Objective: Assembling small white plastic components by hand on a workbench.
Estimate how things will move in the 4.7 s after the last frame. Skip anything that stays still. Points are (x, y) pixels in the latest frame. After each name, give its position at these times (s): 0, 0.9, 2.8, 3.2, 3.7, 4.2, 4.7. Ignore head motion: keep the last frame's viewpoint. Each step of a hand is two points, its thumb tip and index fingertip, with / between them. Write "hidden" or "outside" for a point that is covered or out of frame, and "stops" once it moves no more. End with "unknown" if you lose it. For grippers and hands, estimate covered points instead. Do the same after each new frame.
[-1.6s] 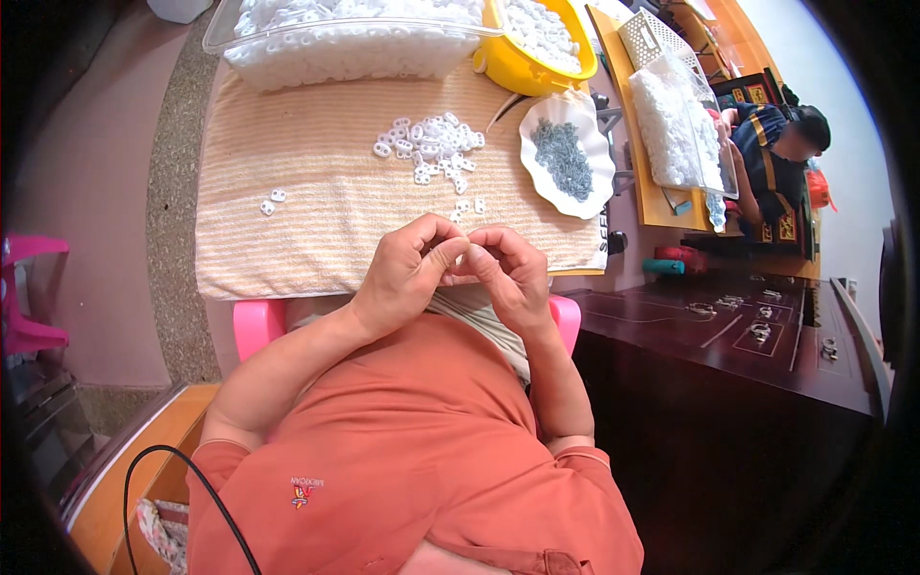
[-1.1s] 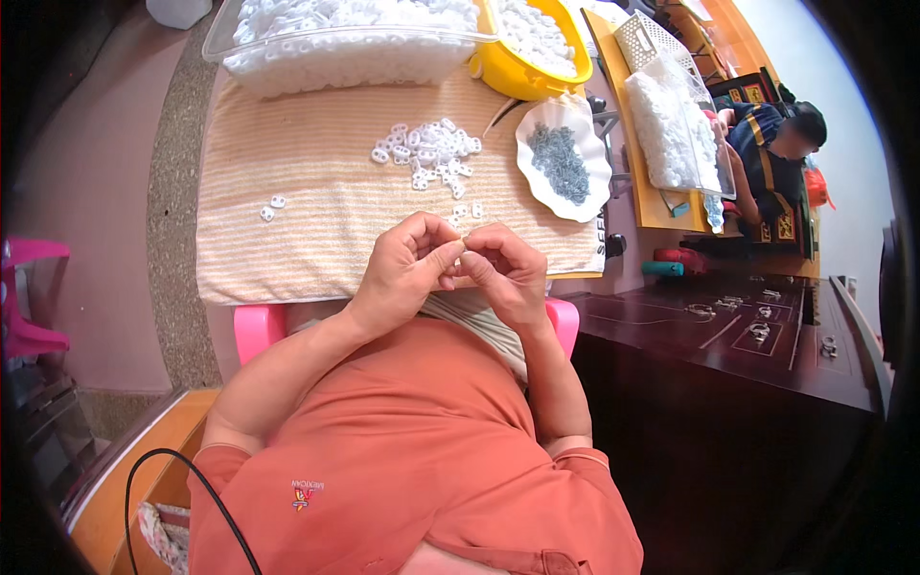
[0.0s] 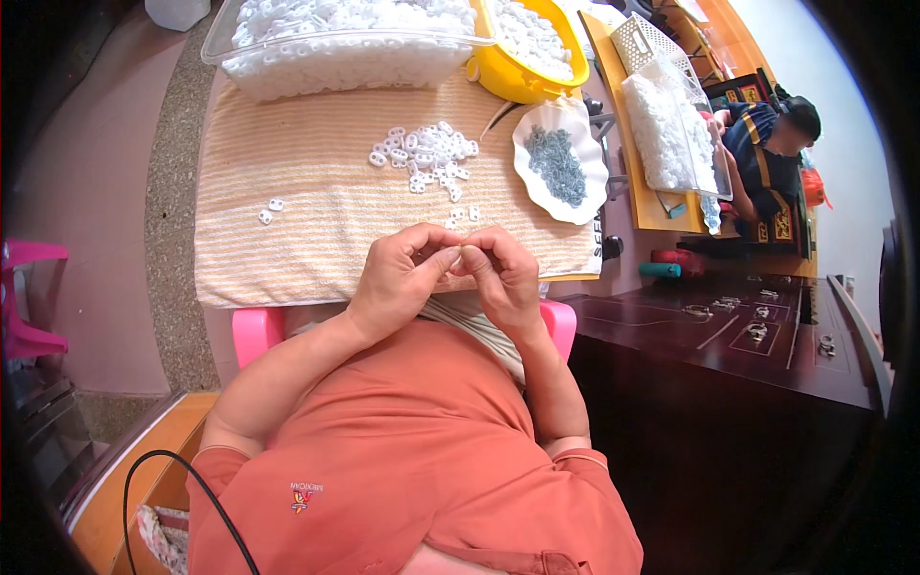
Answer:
small white plastic insert: (459, 262) hidden (469, 254) (462, 249) (465, 244) (457, 245) (457, 245)

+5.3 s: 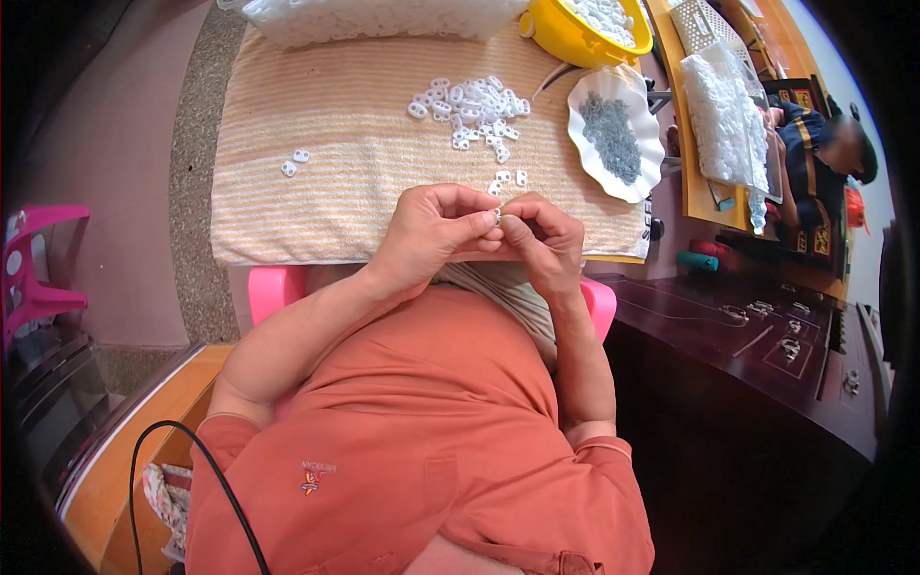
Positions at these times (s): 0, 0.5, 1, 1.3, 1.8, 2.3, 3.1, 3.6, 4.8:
small white plastic insert: (496, 217) (499, 209) (479, 190) (478, 189) (476, 188) (478, 187) (477, 185) (478, 188) (485, 193)
white oval two-hole plastic shell: hidden hidden hidden hidden hidden hidden (513, 134) hidden (529, 179)
left hand: (489, 214)/(495, 206) (489, 210)/(496, 202) (472, 189)/(477, 180) (472, 186)/(475, 180) (471, 187)/(473, 178) (471, 186)/(473, 180) (470, 184)/(471, 178) (470, 187)/(473, 181) (478, 193)/(479, 187)
right hand: (506, 220)/(503, 216) (512, 217)/(506, 206) (532, 182)/(532, 167) (513, 160)/(514, 148) (511, 157)/(513, 142) (501, 137)/(497, 120) (522, 142)/(526, 134) (551, 174)/(544, 162) (528, 191)/(527, 163)

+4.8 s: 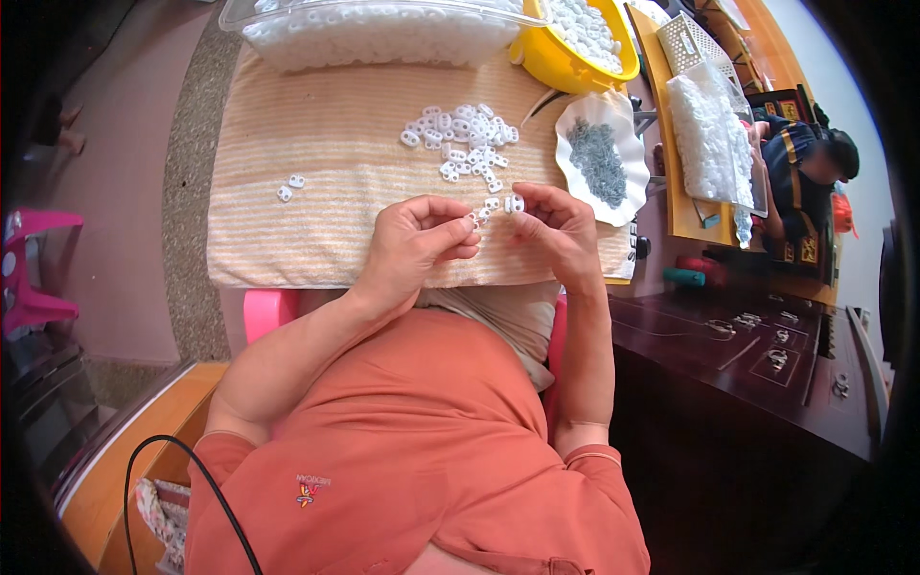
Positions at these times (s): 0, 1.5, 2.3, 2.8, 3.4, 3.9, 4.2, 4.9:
small white plastic insert: (474, 220) (477, 226) (476, 226) (477, 226) (480, 227) (480, 231) (483, 232) (487, 243)
white oval two-hole plastic shell: (517, 204) (495, 219) (492, 221) (490, 223) (488, 226) (487, 229) (490, 230) (491, 243)
left hand: (468, 220)/(469, 213) (469, 225)/(472, 218) (469, 225)/(470, 218) (469, 224)/(472, 219) (471, 229)/(472, 222) (476, 230)/(477, 225) (478, 234)/(480, 228) (484, 241)/(479, 243)
right hand: (517, 217)/(515, 189) (497, 230)/(492, 204) unknown

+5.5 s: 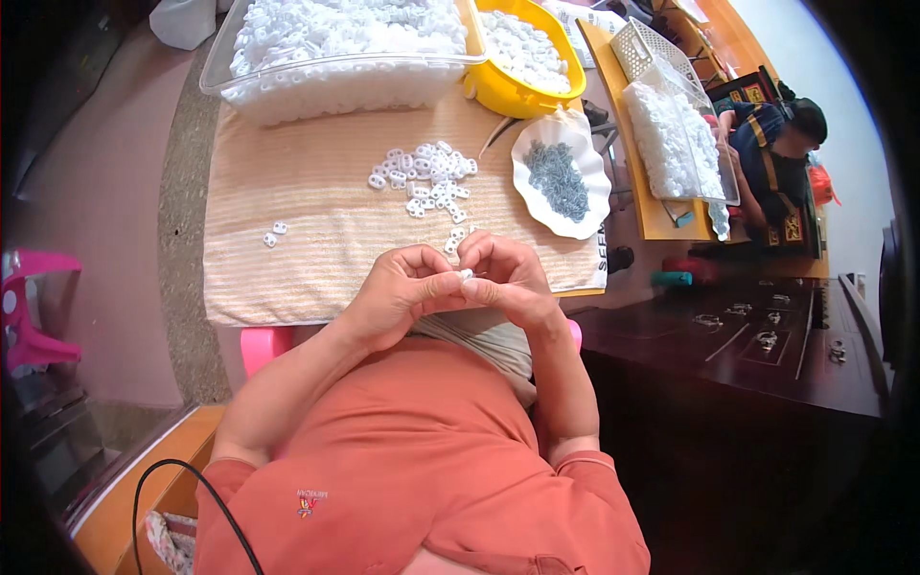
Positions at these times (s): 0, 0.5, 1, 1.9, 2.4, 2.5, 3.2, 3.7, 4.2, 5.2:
small white plastic insert: (474, 229) (474, 229) (474, 229) (472, 233) (453, 258) (454, 265) (459, 270) stops
left hand: (454, 275)/(453, 276) (447, 262)/(449, 265) (450, 257)/(449, 261) (430, 240)/(429, 243) (443, 252)/(441, 251) (446, 258)/(445, 254) (449, 267)/(456, 253) (450, 268)/(457, 260) stops
right hand: (464, 289)/(464, 272) (554, 135)/(554, 125) (482, 162)/(476, 145) (483, 236)/(480, 221) (463, 259)/(459, 251) (460, 264)/(455, 255) (524, 214)/(524, 204) (543, 181)/(542, 167) (541, 176)/(538, 172) (537, 179)/(532, 173)

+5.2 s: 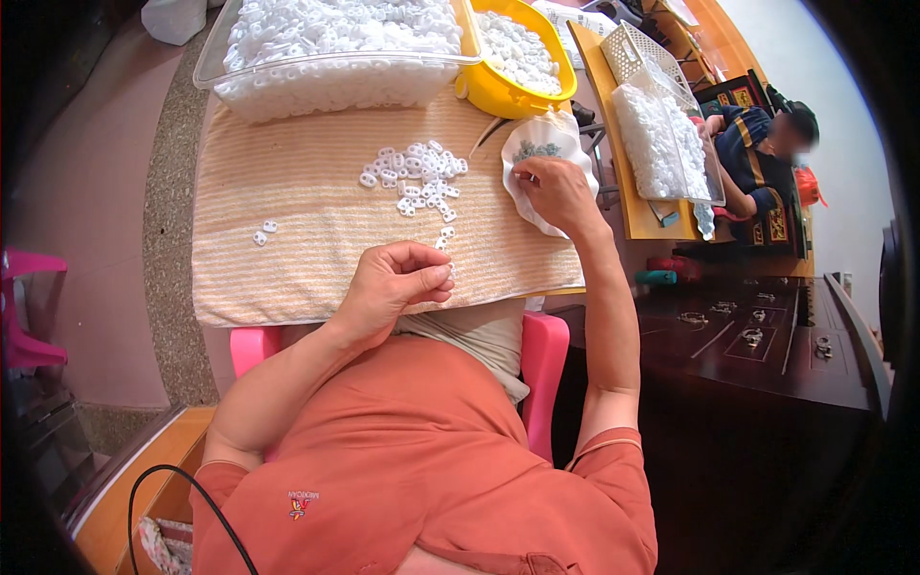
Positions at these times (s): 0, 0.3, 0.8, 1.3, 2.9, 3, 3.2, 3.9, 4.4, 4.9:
tiny metal spring: hidden hidden hidden hidden (537, 179) (537, 179) (545, 180) (458, 262) stops
right hand: (526, 179)/(520, 173) (533, 177)/(529, 168) (536, 183)/(531, 176) (533, 184)/(527, 180) (542, 187)/(542, 181) (542, 186)/(542, 181) (547, 188)/(546, 184) (464, 266)/(462, 260) (464, 273)/(456, 268) (464, 270)/(462, 272)

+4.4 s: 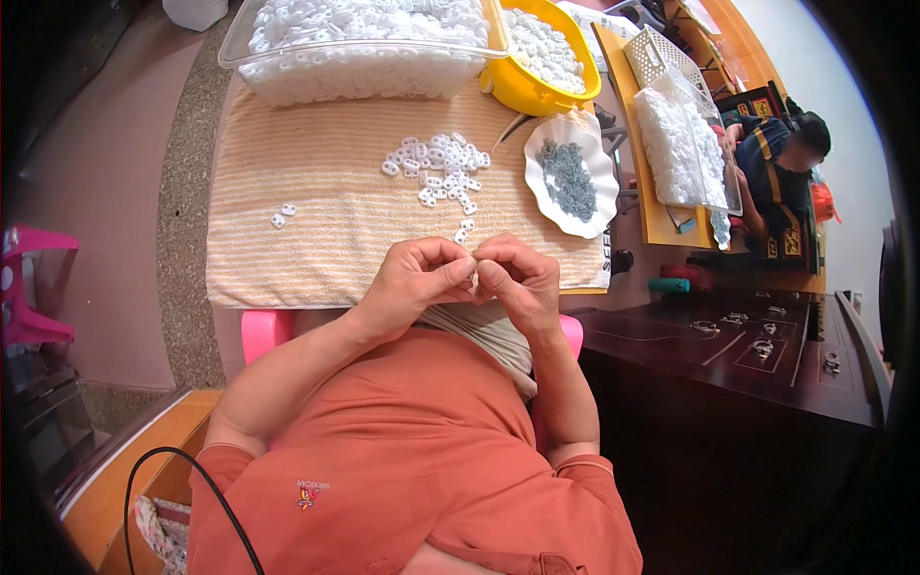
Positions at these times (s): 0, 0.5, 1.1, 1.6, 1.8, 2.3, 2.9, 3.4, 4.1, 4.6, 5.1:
small white plastic insert: (474, 275) (475, 277) (477, 271) (479, 266) (476, 270) (467, 255) (467, 256) (466, 256) (467, 257) (468, 256) (458, 247)
left hand: (465, 259)/(476, 266) (472, 269)/(475, 270) (471, 270)/(468, 269) (469, 266)/(471, 269) (470, 267)/(472, 270) (459, 255)/(464, 248) (458, 258)/(462, 248) (457, 259)/(461, 250) (460, 259)/(463, 252) (459, 259)/(463, 253) (452, 246)/(455, 237)
right hand: (483, 265)/(476, 260) (483, 263)/(481, 265) (503, 229)/(507, 223) (490, 264)/(485, 252) (483, 269)/(478, 260) (481, 256)/(477, 255) (480, 255)/(475, 252) (478, 256)/(472, 255) (479, 258)/(473, 253) (480, 259)/(477, 253) (491, 212)/(489, 211)

